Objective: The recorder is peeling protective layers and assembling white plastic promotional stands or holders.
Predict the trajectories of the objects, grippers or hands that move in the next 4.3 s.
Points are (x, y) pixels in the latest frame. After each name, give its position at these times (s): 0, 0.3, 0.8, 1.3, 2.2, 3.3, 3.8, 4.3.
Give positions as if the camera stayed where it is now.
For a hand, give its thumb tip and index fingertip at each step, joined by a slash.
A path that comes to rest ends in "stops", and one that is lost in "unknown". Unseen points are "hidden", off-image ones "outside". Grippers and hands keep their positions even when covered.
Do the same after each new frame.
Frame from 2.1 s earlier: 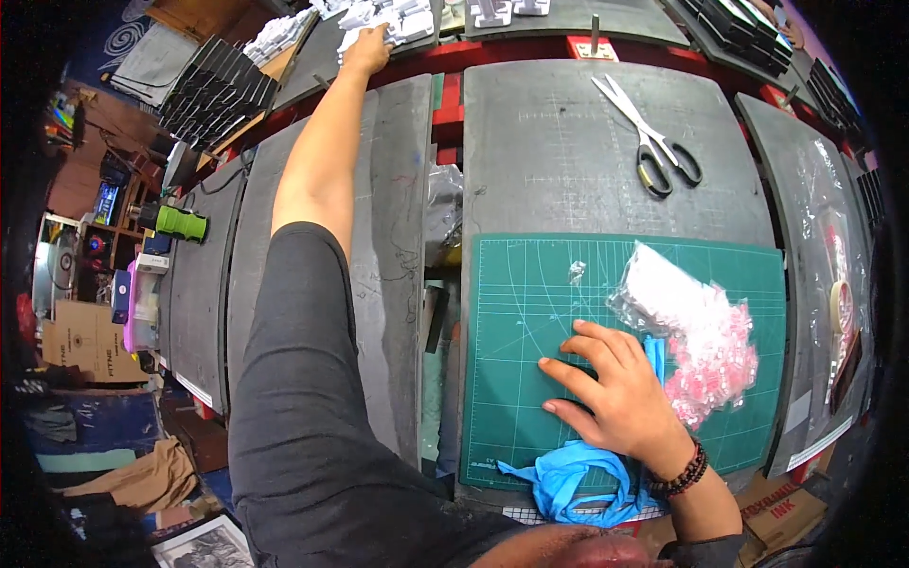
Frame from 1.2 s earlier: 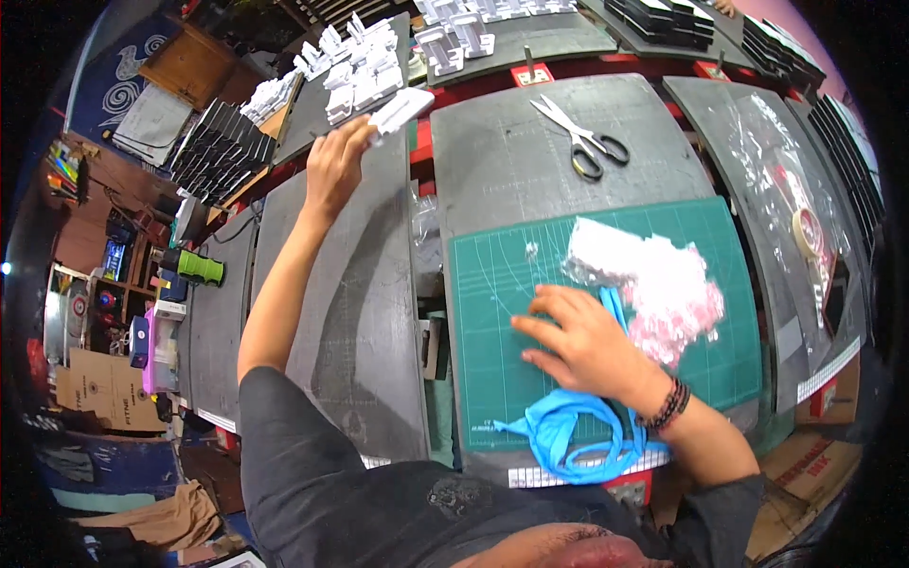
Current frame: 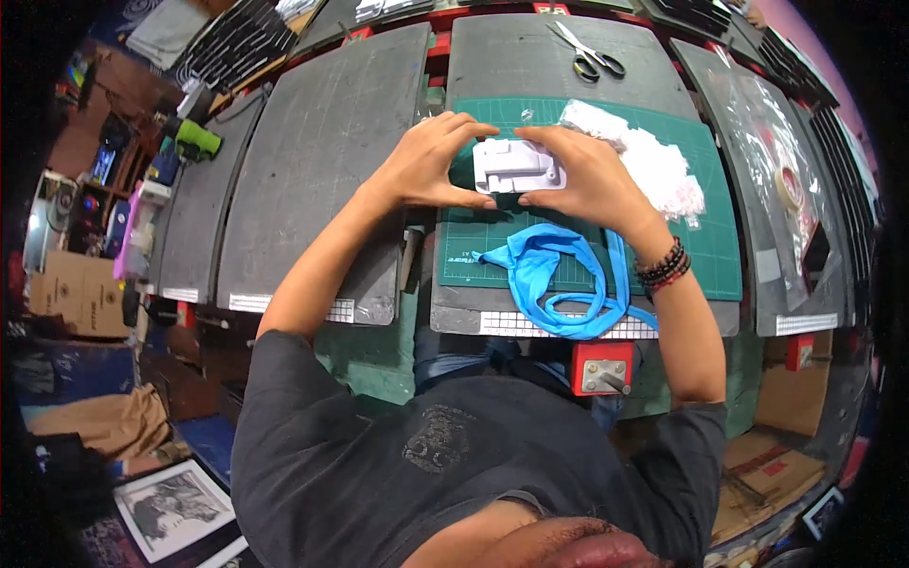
white folding phone stand with red logo: (517, 166) (515, 164) (489, 145) (488, 163) (500, 169) (492, 158) (504, 155) (518, 157)
left hand: (486, 197)/(491, 130) (497, 196)/(490, 134) (456, 112)/(495, 113) (458, 131)/(502, 115) (465, 130)/(528, 163) (473, 137)/(525, 156) (484, 139)/(532, 179) (489, 154)/(537, 197)
right hand: (532, 197)/(524, 135) (530, 197)/(519, 135) (520, 207)/(500, 145) (511, 214)/(489, 172) (520, 159)/(520, 122) (519, 163)/(517, 126) (538, 136)/(540, 103) (574, 110)/(570, 92)

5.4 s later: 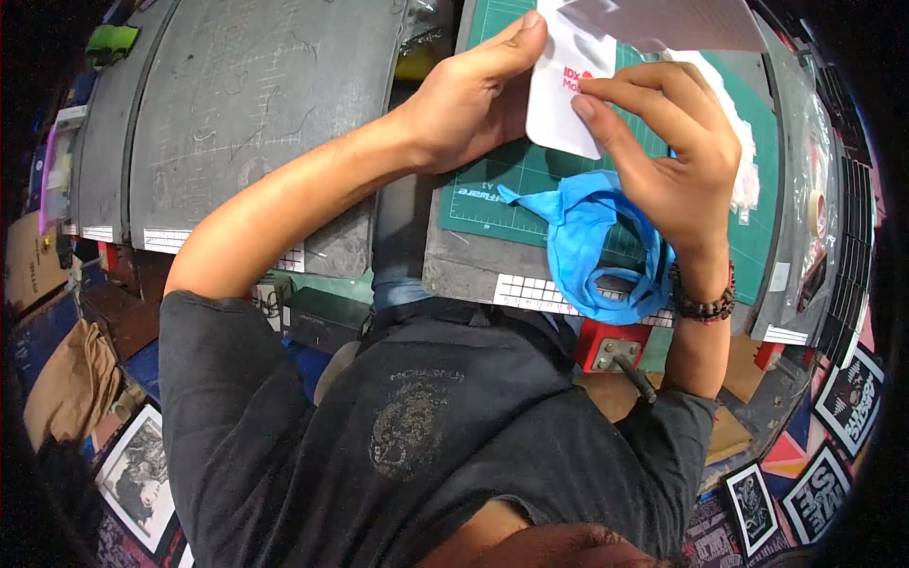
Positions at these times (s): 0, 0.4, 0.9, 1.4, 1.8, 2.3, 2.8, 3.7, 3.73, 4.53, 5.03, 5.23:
white folding phone stand with red logo: (585, 57) (587, 65) (582, 77) (578, 99) (575, 100) (579, 107) (578, 111) (575, 95) (576, 95) (567, 96) stops
left hand: (538, 14)/(595, 28) (558, 16)/(604, 12) (569, 20)/(587, 11) (581, 27)/(606, 9) (565, 32)/(595, 6) (594, 67)/(560, 2) (595, 66)/outside (568, 49)/(555, 5) (569, 54)/(558, 4) (589, 30)/(570, 0) (565, 30)/(583, 4) (559, 26)/(583, 10)
right hand: (591, 102)/(597, 83) (592, 109)/(591, 91) (592, 115)/(593, 98) (595, 111)/(598, 102) (594, 113)/(597, 96) (604, 129)/(615, 115) (599, 134)/(617, 123) (603, 124)/(611, 104) (604, 123)/(613, 105) (585, 117)/(589, 101) (582, 118)/(587, 109) (575, 112)/(579, 105)

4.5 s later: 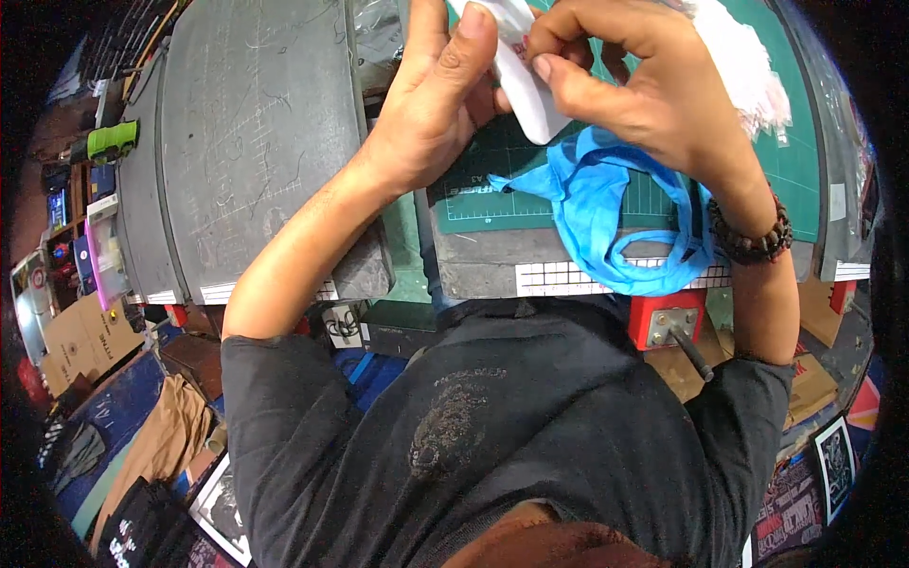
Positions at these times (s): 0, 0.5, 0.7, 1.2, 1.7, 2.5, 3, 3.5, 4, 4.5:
white folding phone stand with red logo: (518, 60) (512, 57) (511, 56) (508, 54) (508, 52) (515, 48) (524, 49) (529, 43) stops
left hand: outside outside outside outside (438, 5)/outside outside outside outside unknown
right hand: (545, 75)/(546, 55) (541, 77)/(546, 65) (531, 74)/(536, 64) (533, 75)/(537, 58) (538, 70)/(539, 56) (534, 62)/(520, 33) (542, 59)/(551, 48) (547, 55)/(556, 54) (555, 53)/(558, 50) (553, 51)/(558, 51)

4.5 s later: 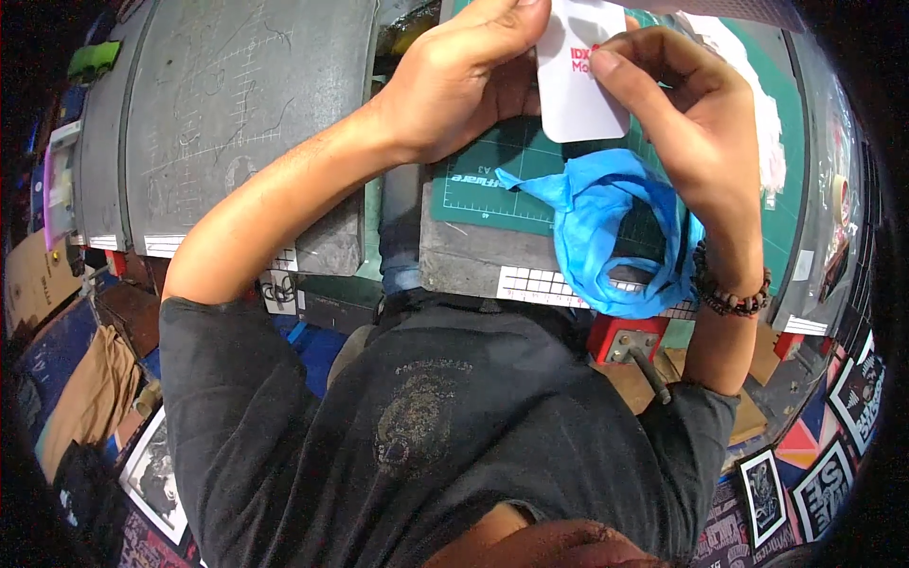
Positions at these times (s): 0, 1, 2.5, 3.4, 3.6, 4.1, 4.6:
right hand: (601, 66)/(599, 66) (601, 60)/(599, 65) (607, 57)/(601, 57) (614, 47)/(605, 39) (597, 58)/(604, 38) (601, 68)/(608, 65) (606, 69)/(606, 67)

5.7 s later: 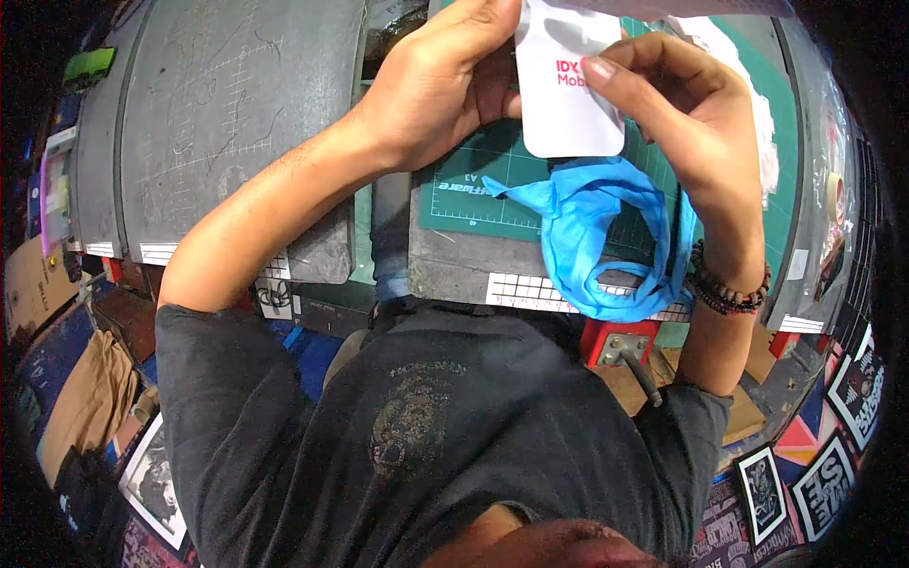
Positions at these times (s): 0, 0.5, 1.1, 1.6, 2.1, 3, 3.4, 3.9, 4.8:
white folding phone stand with red logo: (571, 57) (574, 48) (578, 39) (584, 35) (584, 35) (566, 42) (564, 37) (562, 32) (578, 28)
left hand: outside outside outside outside outside outside outside outside (584, 93)/(575, 36)
right hand: (596, 74)/(595, 76) (594, 83)/(589, 76) (596, 73)/(614, 71) (591, 74)/(618, 74) (588, 76)/(615, 73) (586, 64)/(616, 60) (564, 64)/(606, 68) (568, 50)/(603, 53) (691, 33)/(650, 26)

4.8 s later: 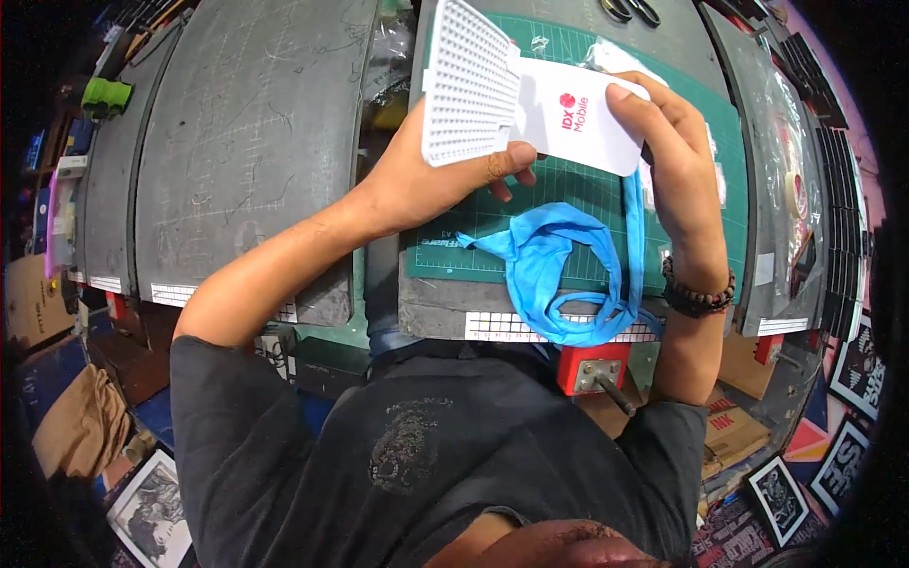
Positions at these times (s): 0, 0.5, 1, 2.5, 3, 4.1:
white folding phone stand with red logo: (523, 102) (526, 129) (539, 167) (546, 181) (546, 182) (553, 187)
left hand: (530, 156)/(524, 108) (533, 168)/(506, 60) (522, 168)/(509, 81) (527, 180)/(547, 93) stops
right hand: (610, 87)/(581, 88) (593, 122)/(585, 61) (554, 125)/(571, 90) (548, 132)/(574, 102) (548, 130)/(574, 102) (555, 136)/(576, 102)

